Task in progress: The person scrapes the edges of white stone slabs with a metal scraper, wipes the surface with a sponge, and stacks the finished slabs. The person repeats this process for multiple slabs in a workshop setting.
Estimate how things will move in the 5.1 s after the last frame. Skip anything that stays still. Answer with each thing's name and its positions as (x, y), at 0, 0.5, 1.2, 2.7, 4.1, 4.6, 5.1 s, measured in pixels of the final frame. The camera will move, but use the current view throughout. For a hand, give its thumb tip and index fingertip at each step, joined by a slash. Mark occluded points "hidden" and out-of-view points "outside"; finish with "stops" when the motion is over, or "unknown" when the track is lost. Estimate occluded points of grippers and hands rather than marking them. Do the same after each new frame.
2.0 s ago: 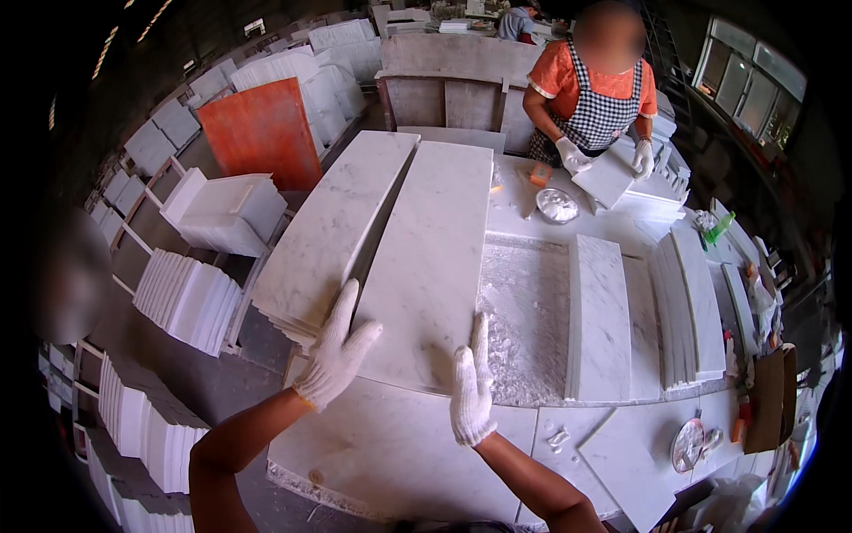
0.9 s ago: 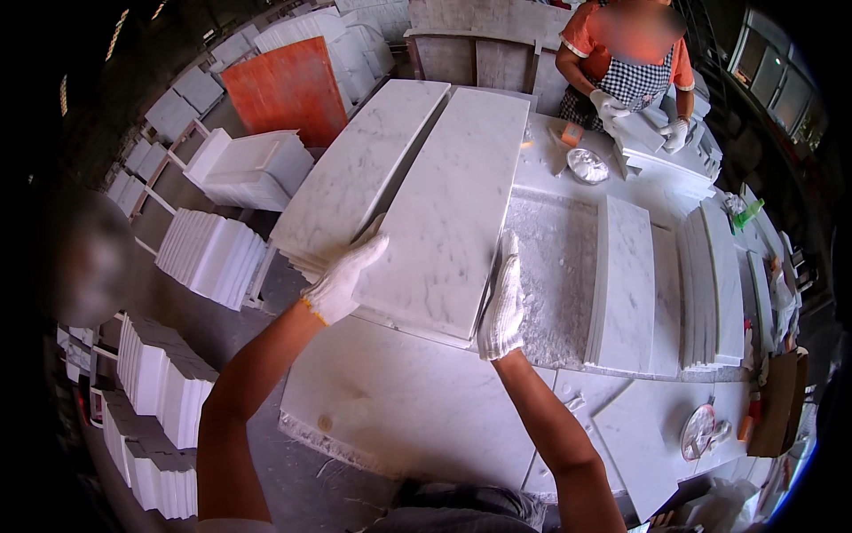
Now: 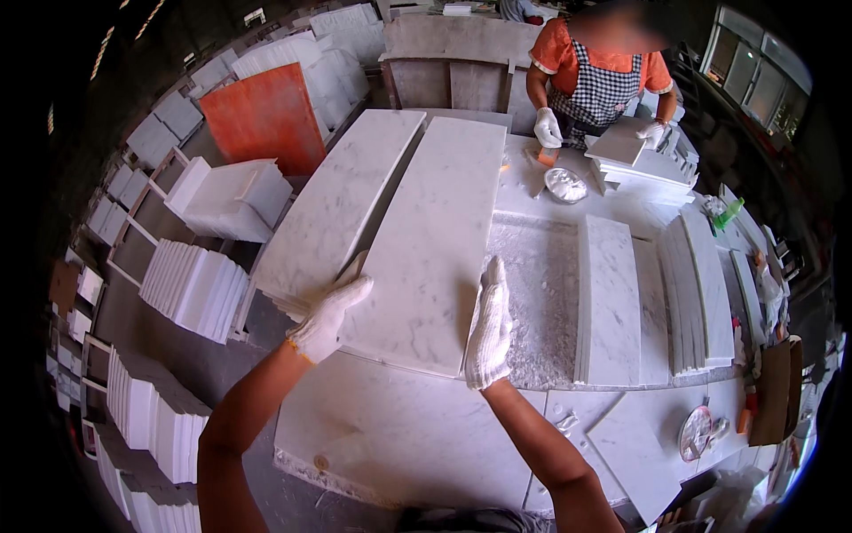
white marble slab: (435, 233) (431, 241) (438, 236) (437, 231) (434, 241) (441, 216) (436, 228)
left hand: (367, 281)/(374, 266) (368, 284)/(368, 253) (371, 363)/(370, 291) (453, 289)/(446, 241) (473, 132)/(452, 112) (542, 182)/(534, 148) (506, 140)/(483, 124)
right hand: (493, 290)/(497, 264) (464, 278)/(471, 246) (431, 375)/(443, 318) (498, 513)/(490, 497) (465, 423)/(468, 407) stops

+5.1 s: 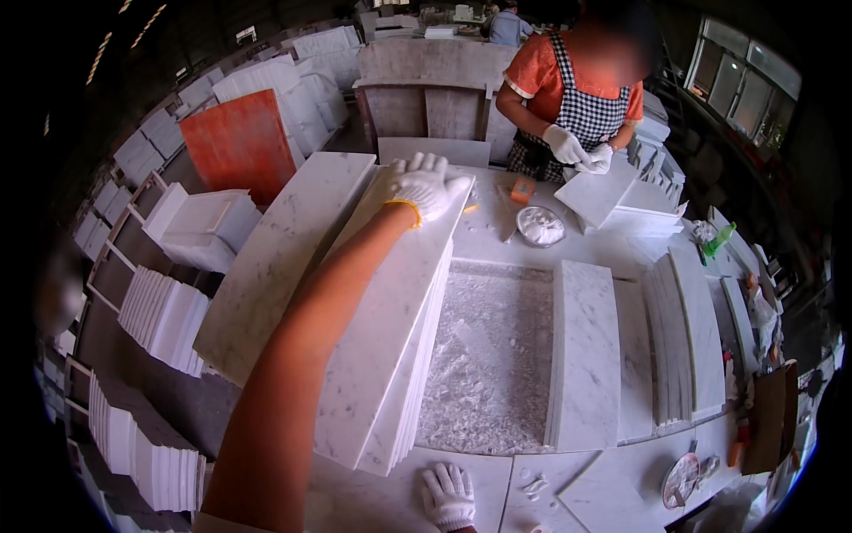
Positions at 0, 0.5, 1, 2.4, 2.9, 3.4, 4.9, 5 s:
white marble slab: (386, 286) (379, 286) (380, 285) (379, 309) stops
left hand: (466, 184)/(442, 164) (463, 201)/(441, 174) (430, 187)/(414, 180) (320, 334)/(310, 302) (322, 337)/(313, 306) (320, 337)/(311, 309) outside outside
right hand: (426, 486)/(429, 471) (422, 481)/(426, 466) (427, 489)/(429, 475) (377, 394)/(396, 348) (386, 393)/(398, 347) (387, 391)/(395, 347) outside outside

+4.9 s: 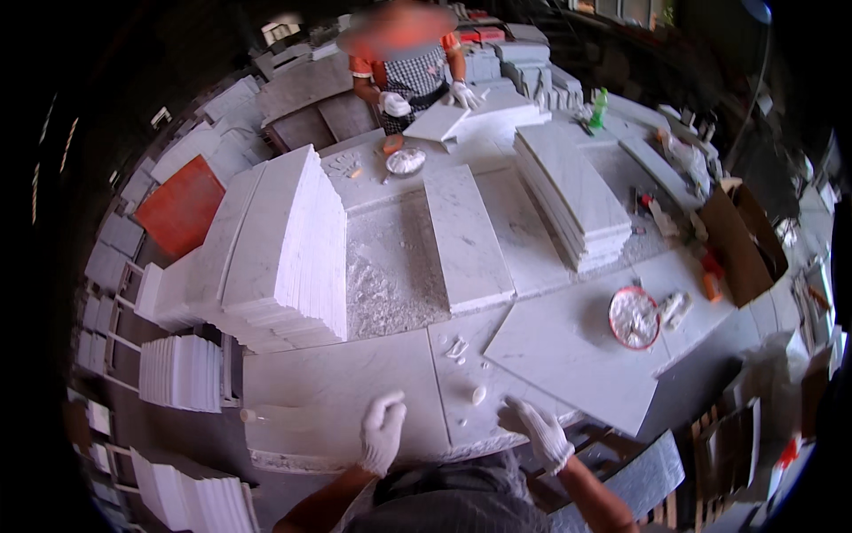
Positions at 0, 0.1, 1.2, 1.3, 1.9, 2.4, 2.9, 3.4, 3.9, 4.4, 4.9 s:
small white teardrop-shaped squeeze bottle: (478, 394) (478, 394) (478, 394) (478, 394) (467, 390) (397, 379) stops
left hand: (401, 409)/(401, 399) (443, 435)/(447, 426) (458, 432)/(441, 413) (465, 429)/(445, 407) (474, 390)/(467, 388) (405, 380)/(394, 384) (407, 388)/(386, 380) (407, 402)/(374, 390) (468, 443)/(466, 425) (435, 440)/(422, 443) (439, 452)/(443, 443)
right hand: (523, 409)/(507, 403) (560, 425)/(545, 426) (576, 456)/(569, 452) (565, 447)/(558, 443) (537, 431)/(531, 428) (529, 425)/(521, 425) (532, 423)/(521, 425) (532, 422)/(520, 423) (533, 422)/(519, 423) (537, 422)/(525, 422) (515, 446)/(510, 443)

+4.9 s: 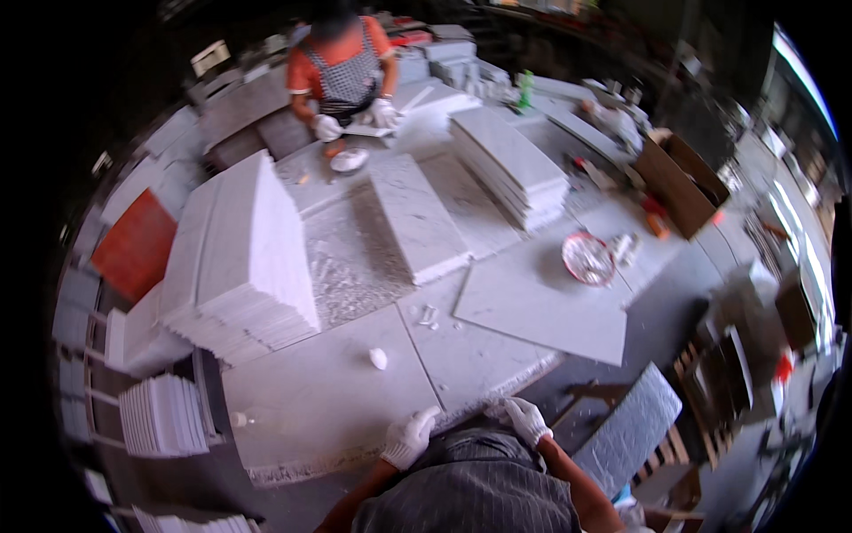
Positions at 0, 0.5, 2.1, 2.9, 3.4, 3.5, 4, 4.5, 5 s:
left hand: (435, 419)/(437, 410) (466, 414)/(465, 408) (519, 309)/(494, 289) (604, 363)/(604, 337) (517, 322)/(503, 294) (582, 339)/(573, 311) (583, 392)/(593, 362) (606, 394)/(615, 371) (568, 348)/(563, 340)
right hand: (508, 401)/(502, 401) (530, 409)/(524, 409) (623, 350)/(609, 359) (622, 353)/(604, 358) (620, 351)/(599, 357) (618, 354)/(596, 357) (641, 368)/(617, 372) (629, 352)/(604, 354) (644, 350)/(635, 346)

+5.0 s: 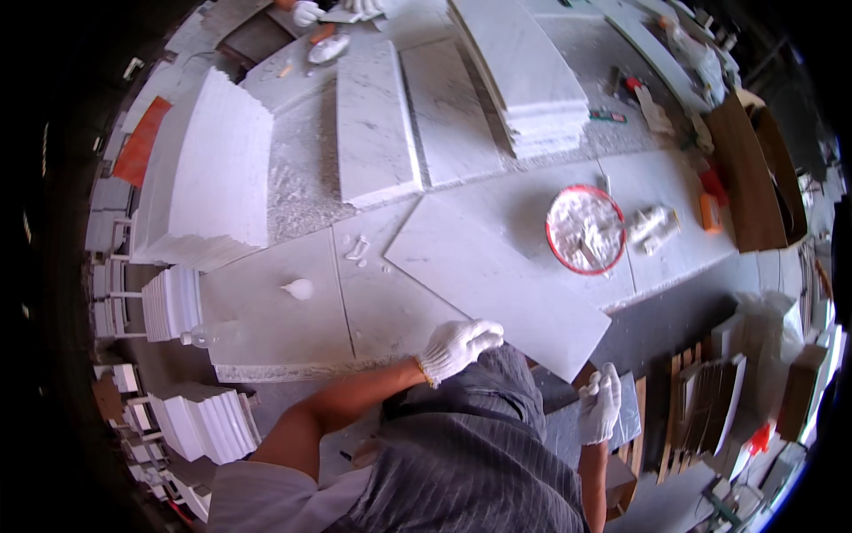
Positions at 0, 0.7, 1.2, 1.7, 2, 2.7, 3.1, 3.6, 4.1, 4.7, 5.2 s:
left hand: (501, 344)/(504, 329) (448, 264)/(447, 262) (387, 276)/(383, 272) (414, 277)/(393, 253) (463, 296)/(453, 275) (465, 304)/(466, 286) (467, 309)/(469, 293) (477, 353)/(482, 344) (475, 354)/(478, 347) (478, 353)/(483, 346) (477, 291)/(475, 256)
right hand: (607, 378)/(603, 364) (402, 309)/(395, 307) (353, 333)/(350, 337) (428, 268)/(401, 274) (523, 293)/(497, 298) (594, 371)/(579, 367) (572, 373)/(560, 372) (574, 386)/(561, 386) (579, 382)/(568, 385) stops

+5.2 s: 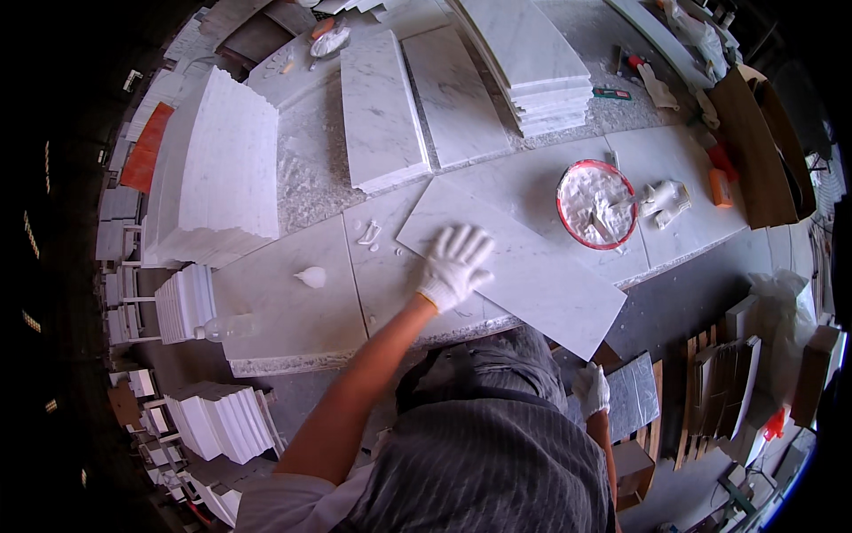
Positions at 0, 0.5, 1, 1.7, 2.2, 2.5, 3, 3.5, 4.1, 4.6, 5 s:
white marble slab: (514, 266) (514, 266) (514, 266) (514, 266) (512, 266) (506, 285) (511, 289) (475, 265) (375, 231) (341, 245) (348, 220)
left hand: (489, 272)/(485, 236) (428, 274)/(428, 257) (454, 305)/(455, 294) (481, 339)/(476, 334) (487, 344)/(482, 340) (491, 338)/(491, 338) (502, 316)/(522, 317) (477, 300)/(489, 288) (372, 288)/(374, 271) (338, 314)/(346, 300) (340, 311)/(346, 302)
right hand: (601, 366)/(587, 366) (600, 368)/(587, 365) (623, 340)/(590, 328) (611, 301)/(606, 305) (605, 316)/(592, 311) (602, 337)/(593, 328) (608, 351)/(613, 330) (632, 343)/(619, 319) (557, 305)/(532, 288) (419, 293)/(422, 282) (408, 269)/(414, 272)

